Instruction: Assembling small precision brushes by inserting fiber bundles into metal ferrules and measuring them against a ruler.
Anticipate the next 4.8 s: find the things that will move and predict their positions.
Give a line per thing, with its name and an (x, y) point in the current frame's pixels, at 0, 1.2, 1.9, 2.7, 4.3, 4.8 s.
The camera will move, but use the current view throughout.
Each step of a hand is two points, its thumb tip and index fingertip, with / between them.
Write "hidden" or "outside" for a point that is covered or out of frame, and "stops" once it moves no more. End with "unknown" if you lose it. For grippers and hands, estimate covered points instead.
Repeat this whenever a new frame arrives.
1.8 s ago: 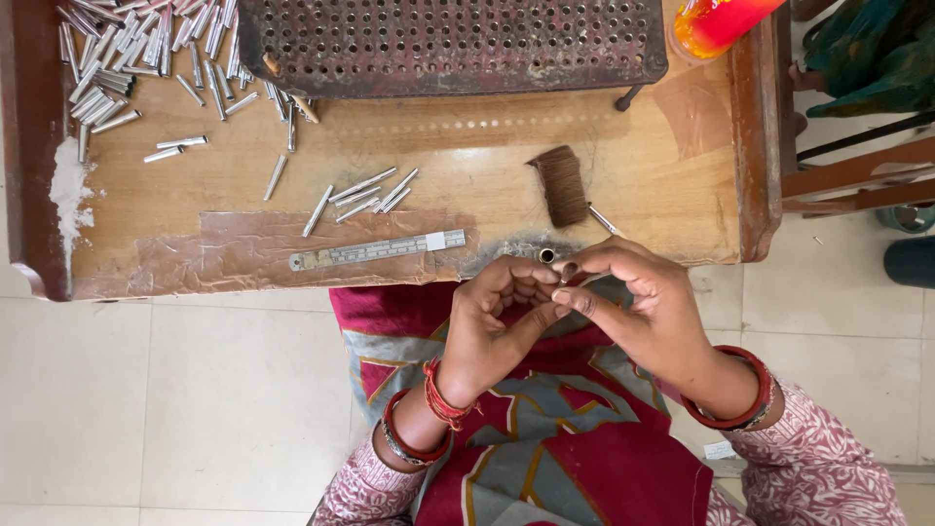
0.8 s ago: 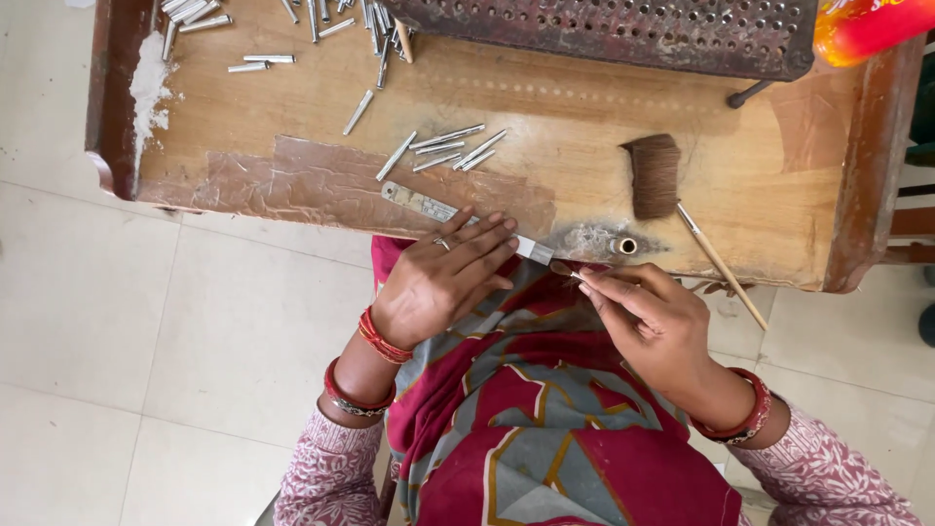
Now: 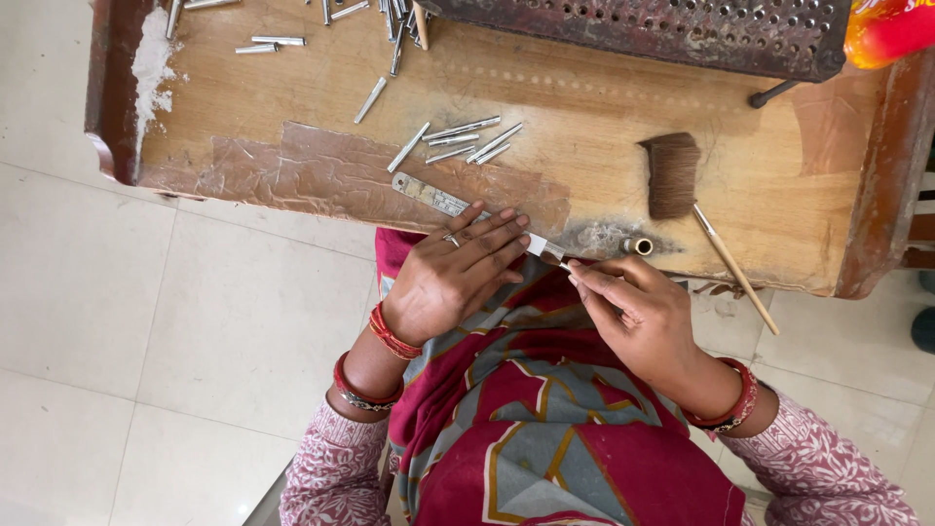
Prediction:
metal ferrule with brown bristles: (564, 266) (589, 313) (613, 292) (789, 151) stops
left hand: (518, 277)/(526, 238) (584, 327)/(586, 316) (592, 296)/(596, 282) (637, 195)/(640, 169) (320, 322)/(329, 320) unknown
right hand: (578, 285)/(573, 266) (597, 305)/(591, 300) (617, 316)/(628, 291) (709, 251)/(719, 241) (650, 248)/(675, 146) (618, 231)/(620, 147)

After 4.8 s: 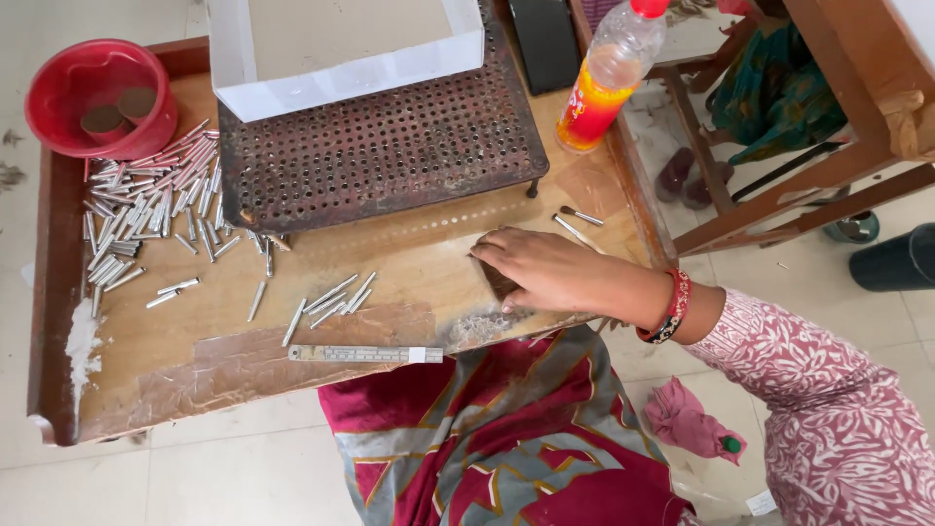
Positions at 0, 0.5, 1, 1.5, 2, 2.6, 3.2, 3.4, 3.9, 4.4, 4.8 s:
small tuft of brown fibers: hidden hidden hidden hidden (529, 311) (527, 324) (519, 326) (518, 335) (531, 360) (547, 365) (584, 290)
right hand: (510, 309)/(477, 251) (499, 358)/(501, 270) (567, 336)/(530, 327) (563, 322)/(526, 315) (540, 323)/(530, 317) (544, 335)/(534, 327) (545, 337)/(527, 325) (539, 343)/(526, 328) (545, 368)/(536, 350) (567, 366)/(556, 354) (595, 291)/(592, 284)

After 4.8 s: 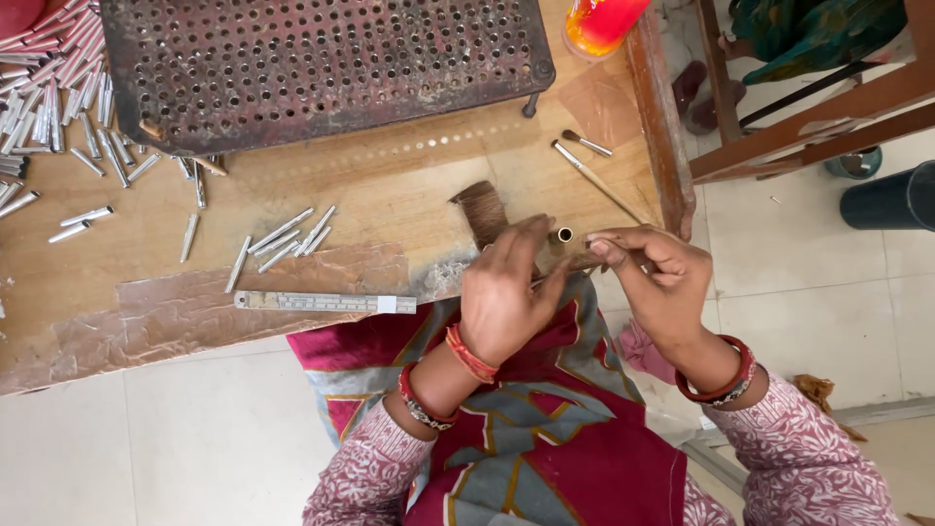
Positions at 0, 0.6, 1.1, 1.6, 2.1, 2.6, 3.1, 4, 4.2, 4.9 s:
small brass cup: (564, 235) (568, 247) (530, 275) (494, 276) (469, 274) (477, 275) (472, 277) (460, 272) stops
small tuft of brown fibers: (587, 245) (571, 246) (542, 270) (510, 269) (489, 268) (496, 270) (492, 270) (505, 265) (503, 287) (507, 311)
left hand: (554, 258)/(546, 231) (548, 263)/(562, 236) (523, 287)/(515, 241) (480, 287)/(458, 242) (490, 296)/(467, 273) (500, 291)/(472, 267) (485, 284)/(477, 264) (491, 301)/(473, 277) (491, 313)/(499, 298) (480, 323)/(490, 319)
right hand: (600, 248)/(598, 240) (586, 258)/(581, 238) (552, 303)/(546, 256) (510, 280)/(506, 253) (504, 279)/(491, 255) (517, 284)/(496, 256) (509, 287)/(493, 256) (520, 269)/(510, 259) (527, 292)/(514, 281) (540, 312)/(526, 301)

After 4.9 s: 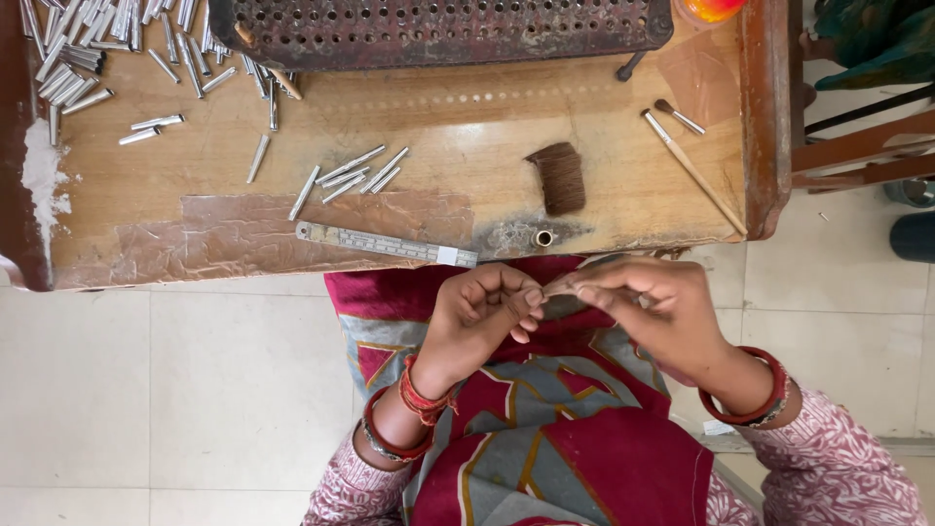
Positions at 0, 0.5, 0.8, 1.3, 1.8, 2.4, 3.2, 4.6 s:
silver metal ferrule: hidden (388, 174) (388, 174) (466, 235) (551, 303) (563, 303) (554, 289) (556, 294)
small tuft of brown fibers: (557, 289) (552, 309) (560, 312) (565, 297) (567, 292) (569, 303) (566, 293) (576, 297)
left hand: (527, 298)/(537, 296) (549, 307)/(554, 309) (551, 310)/(560, 312) (405, 182)/(399, 178) (541, 291)/(547, 273) (544, 293)/(547, 286) (540, 288)/(536, 279) (540, 296)/(540, 284)
right hand: (591, 295)/(579, 281) (571, 321)/(559, 293) (580, 315)/(569, 296) (594, 301)/(582, 284) (600, 306)/(585, 288) (591, 313)/(583, 295) (579, 302)/(571, 271) (568, 339)/(582, 285)

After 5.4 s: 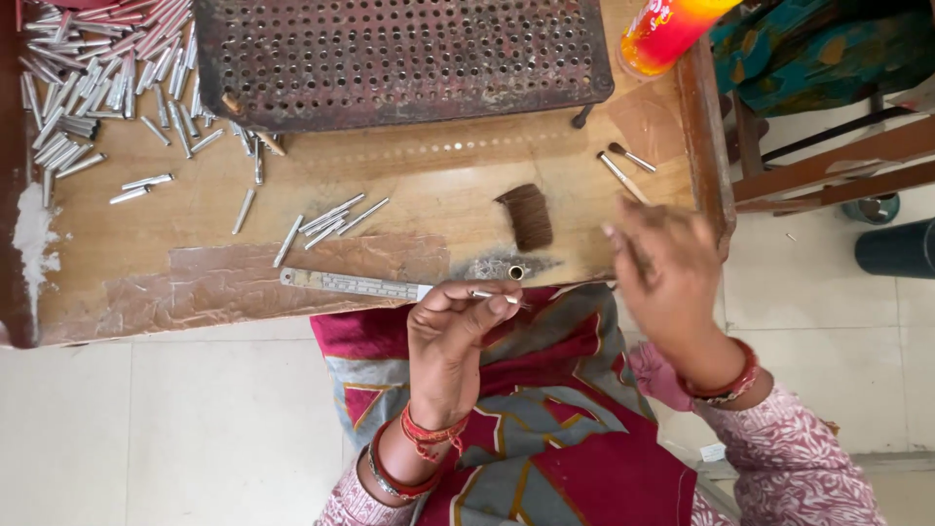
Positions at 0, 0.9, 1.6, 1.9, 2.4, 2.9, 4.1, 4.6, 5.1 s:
silver metal ferrule: (498, 298) (512, 292) (524, 294) (532, 300) (540, 307) (539, 317) (465, 313) (463, 313) (476, 331)
wooden-handled tool with metal tip: (638, 194) (602, 330) (633, 219) stops
small tuft of brown fibers: (523, 305) hidden hidden hidden (542, 296) (542, 303) (450, 311) (448, 309) (469, 321)
left hand: (502, 305)/(498, 289) (507, 295)/(500, 282) (530, 308)/(524, 287) (539, 311)/(532, 294) (544, 318)/(539, 300) (535, 342)/(517, 329) (431, 322)/(430, 291) (430, 323)/(430, 291) (492, 343)/(485, 326)
right hand: (608, 236)/(615, 212) (583, 318)/(564, 297) (582, 269)/(578, 251) (548, 298)/(544, 287) (556, 294)/(557, 291) (551, 328)/(552, 318) (497, 321)/(487, 303) (495, 323)/(483, 304) (517, 346)/(509, 332)

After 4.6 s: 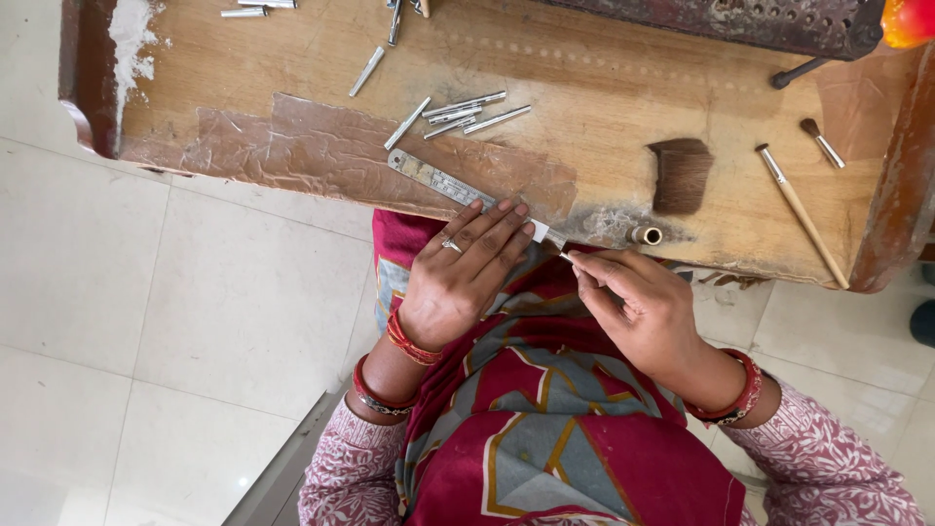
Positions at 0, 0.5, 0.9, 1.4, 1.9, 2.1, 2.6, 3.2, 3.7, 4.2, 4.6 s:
silver metal ferrule: (565, 256) (574, 279) (616, 294) (619, 299) (814, 180) (815, 128) stops
small tuft of brown fibers: (551, 247) (571, 265) hidden hidden hidden (804, 111) stops
small tuft of brown fibers: hidden hidden hidden hidden hidden hidden hidden (662, 229) (653, 238) (647, 246) (646, 280)
left hand: (515, 257)/(530, 223) (572, 297)/(571, 277) (599, 313)/(601, 297) (603, 318)/(603, 306) (653, 209)/(653, 180) (654, 180)/(672, 135) (653, 187)/(672, 146) (645, 216)/(687, 126) (661, 187)/(704, 100) (599, 232)/(596, 202) (633, 287)/(639, 269)
right hand: (580, 276)/(576, 253) (595, 307)/(591, 290) (616, 296)/(610, 283) (615, 297)/(611, 291) (789, 192)/(795, 191) (731, 245)/(716, 219) (700, 258)/(669, 227) (669, 250)/(666, 232) (670, 256)/(670, 240) (665, 270)/(664, 246) (659, 296)/(660, 278)

